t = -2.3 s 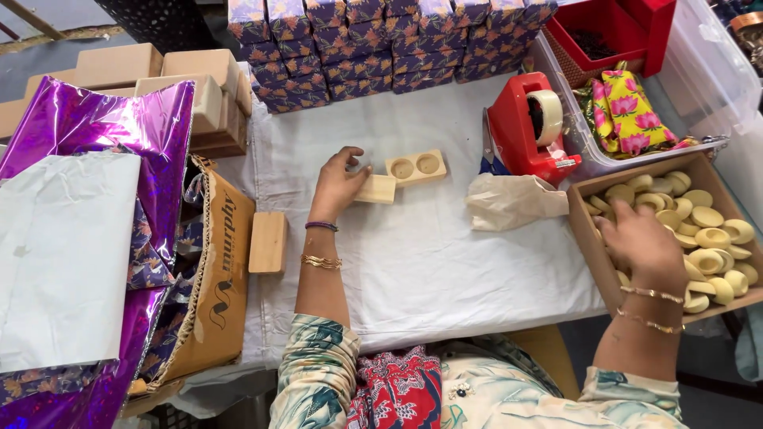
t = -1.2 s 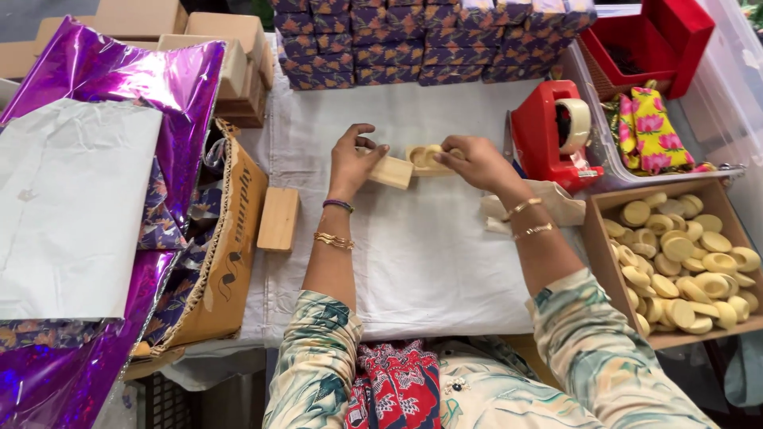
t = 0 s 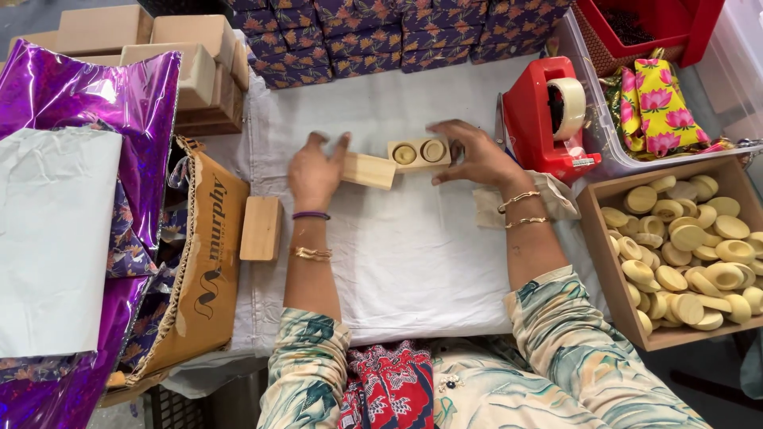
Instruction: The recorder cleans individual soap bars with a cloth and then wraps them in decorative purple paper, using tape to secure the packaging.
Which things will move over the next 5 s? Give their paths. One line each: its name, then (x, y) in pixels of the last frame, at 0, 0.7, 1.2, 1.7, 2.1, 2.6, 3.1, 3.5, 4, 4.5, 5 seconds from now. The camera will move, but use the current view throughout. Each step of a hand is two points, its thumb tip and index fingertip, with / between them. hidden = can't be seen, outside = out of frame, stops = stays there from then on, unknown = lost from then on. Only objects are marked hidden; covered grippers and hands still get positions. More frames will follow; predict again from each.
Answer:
wooden box lid: (368, 170) (369, 149) (424, 153) (412, 159) (409, 159) (410, 158) hidden hidden hidden hidden hidden
wooden box base with two round holes: (420, 154) (418, 154) (438, 163) (416, 174) (413, 172) (413, 170) hidden hidden hidden hidden hidden
bundle of white-backed wrapping sheets: (54, 238) (54, 238) (54, 238) (54, 238) (6, 237) outside (386, 114) (394, 125) (406, 133) (410, 137) (430, 139)
purple floral wrapping sheet: hidden hidden hidden hidden hidden hidden hidden hidden hidden (313, 150) (352, 133)
left hand: (350, 138)/(331, 139) (352, 143)/(334, 119) (429, 174)/(423, 126) (333, 135)/(307, 113) (112, 250)/(87, 234) outside (352, 145)/(325, 117) (392, 167)/(345, 130) (380, 158)/(380, 138) (324, 178)/(292, 151) (423, 195)/(402, 162)
right hand: (434, 184)/(428, 123) (434, 174)/(439, 117) (435, 173)/(429, 135) (432, 179)/(427, 141) (426, 180)/(421, 140) (426, 180)/(421, 137) (429, 141)/(420, 124) (422, 149)/(412, 135) (412, 154)/(415, 124) (431, 144)/(437, 103) (402, 158)/(423, 102)

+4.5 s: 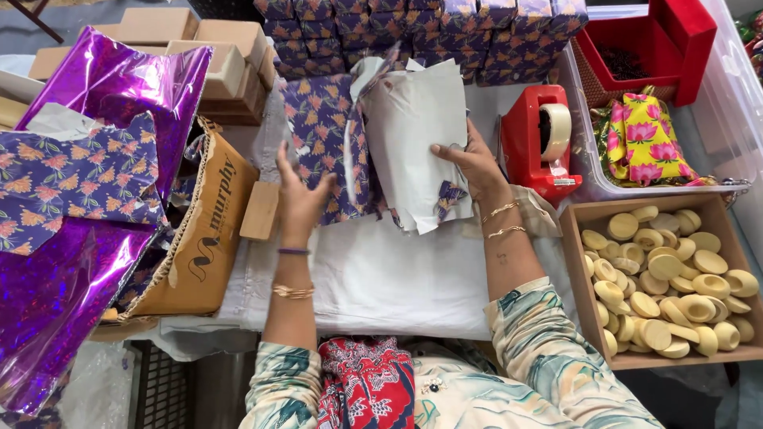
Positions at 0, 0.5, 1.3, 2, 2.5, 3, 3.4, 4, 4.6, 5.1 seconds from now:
bundle of white-backed wrapping sheets: (415, 143) (432, 145) (420, 152) (436, 138) (454, 134) (474, 119) (567, 103) (55, 159) (97, 174) (97, 174)
purple floral wrapping sheet: (324, 145) (361, 133) (343, 144) (382, 140) (364, 163) (355, 164) (339, 161) (341, 141) (340, 142) (346, 145)
left hand: (331, 172)/(305, 145) (421, 198)/(405, 166) (398, 224)/(388, 211) (367, 139)/(364, 139) (335, 145)/(340, 139) (317, 157)/(323, 146) (299, 162)/(307, 157) (392, 193)/(368, 145) (375, 187)/(368, 166) (318, 153)/(318, 145)
right hand: (434, 150)/(444, 115) (405, 161)/(427, 109) (427, 162)/(419, 134) (400, 195)/(415, 152) (477, 146)/(460, 138) (554, 104)/(535, 82) (634, 94)/(621, 72) (165, 176)/(143, 170) (446, 203)/(451, 145) (433, 186)/(441, 150)

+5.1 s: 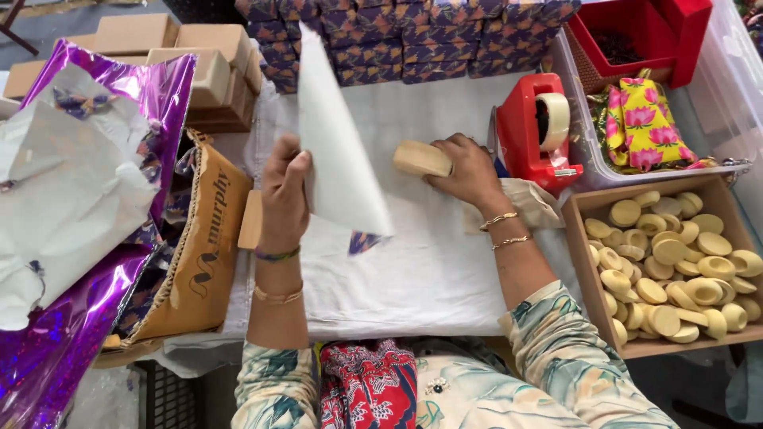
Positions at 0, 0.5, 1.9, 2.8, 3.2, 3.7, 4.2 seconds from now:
wooden box lid: (422, 156) (424, 155) (394, 187) hidden hidden hidden hidden
purple floral wrapping sheet: (336, 149) (307, 202) (386, 178) (393, 178) (384, 177) (387, 164) (388, 168)
left hand: (308, 159)/(307, 150) (259, 208)/(250, 176) (385, 238)/(392, 228) (373, 192)/(372, 185) (374, 184)/(367, 181) (383, 206)/(384, 176) (379, 189)/(385, 169)
right hand: (427, 183)/(433, 147) (424, 180)/(439, 144) (409, 207)/(401, 167) (432, 179)/(427, 148) (400, 205)/(397, 181) (402, 200)/(399, 184) (412, 200)/(392, 168)

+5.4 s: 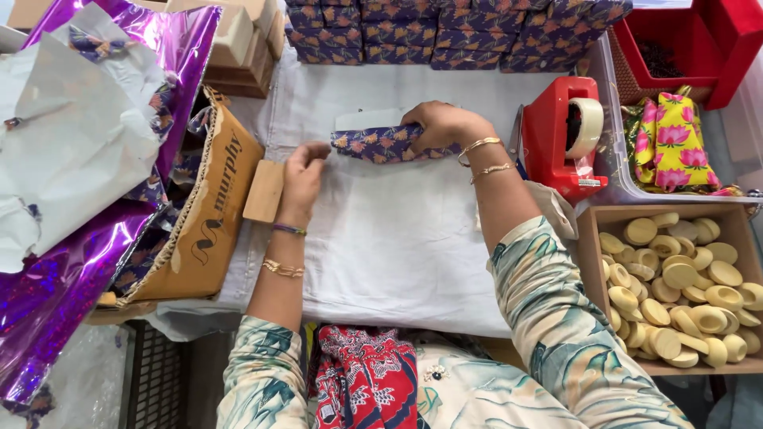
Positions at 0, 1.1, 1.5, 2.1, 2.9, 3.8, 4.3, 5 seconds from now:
purple floral wrapping sheet: (387, 139) (385, 143) (404, 161) (402, 152) (411, 146) (426, 128) (403, 139) (406, 142)
left hand: (319, 154)/(317, 136) (345, 159)/(340, 156) (395, 176)/(391, 151) (392, 129)/(389, 118) (409, 154)/(408, 137) (401, 145)/(401, 124) (393, 115)/(393, 110) (394, 128)/(398, 125)
right hand: (413, 156)/(405, 127) (415, 160)/(407, 132) (421, 178)/(410, 154) (417, 152)/(415, 129) (418, 159)/(421, 138) (419, 151)/(415, 136) (411, 152)/(404, 126) (413, 160)/(414, 137)

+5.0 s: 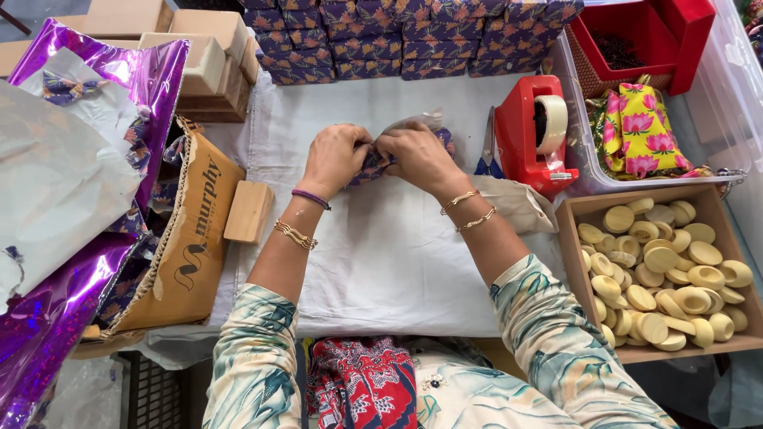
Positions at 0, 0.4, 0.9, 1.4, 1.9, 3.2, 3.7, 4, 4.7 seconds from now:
purple floral wrapping sheet: (379, 157) (382, 158) (378, 159) (387, 147) stops
left hand: (366, 145)/(369, 142) (366, 145)/(367, 143) (366, 153)/(367, 155) (375, 166)/(375, 157) (383, 169)/(377, 160) (385, 174)/(374, 158) (376, 177)/(374, 159) stops
right hand: (388, 174)/(385, 152) (387, 164)/(378, 144) (389, 156)/(384, 149) (445, 133)/(454, 134) (560, 159)/(569, 161) (568, 198)/(599, 172) (391, 148)/(413, 130) (391, 151)/(410, 130) (395, 154)/(418, 151)

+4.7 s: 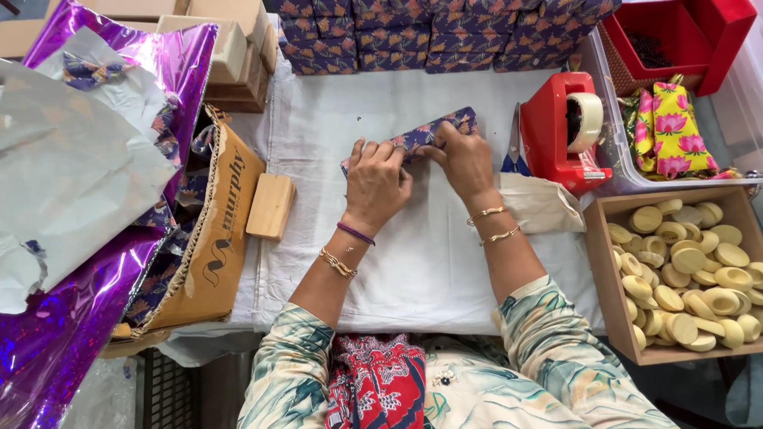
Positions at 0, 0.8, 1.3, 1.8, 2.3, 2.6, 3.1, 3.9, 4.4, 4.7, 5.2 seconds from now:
purple floral wrapping sheet: (411, 141) (412, 135) (434, 98) (456, 158) (416, 152) (401, 142) (422, 145) (414, 174) (419, 175) (417, 180) (435, 174)
left hand: (401, 168)/(400, 151) (406, 169)/(402, 148) (416, 141)/(402, 116) (463, 187)/(442, 123) (407, 146)/(413, 111) (389, 130)/(378, 92) (401, 134)/(402, 93) (403, 133)/(428, 118) (413, 140)/(423, 121) (418, 151)/(427, 143) (435, 179)/(442, 133)
right hand: (419, 145)/(442, 142) (410, 131)/(440, 135) (474, 118)/(498, 105) (436, 162)/(449, 122) (420, 169)/(425, 138) (412, 180)/(428, 136) (421, 187)/(442, 125) (417, 211)/(412, 155) (421, 207)/(419, 156) (423, 207)/(421, 157) (431, 197)/(439, 139)

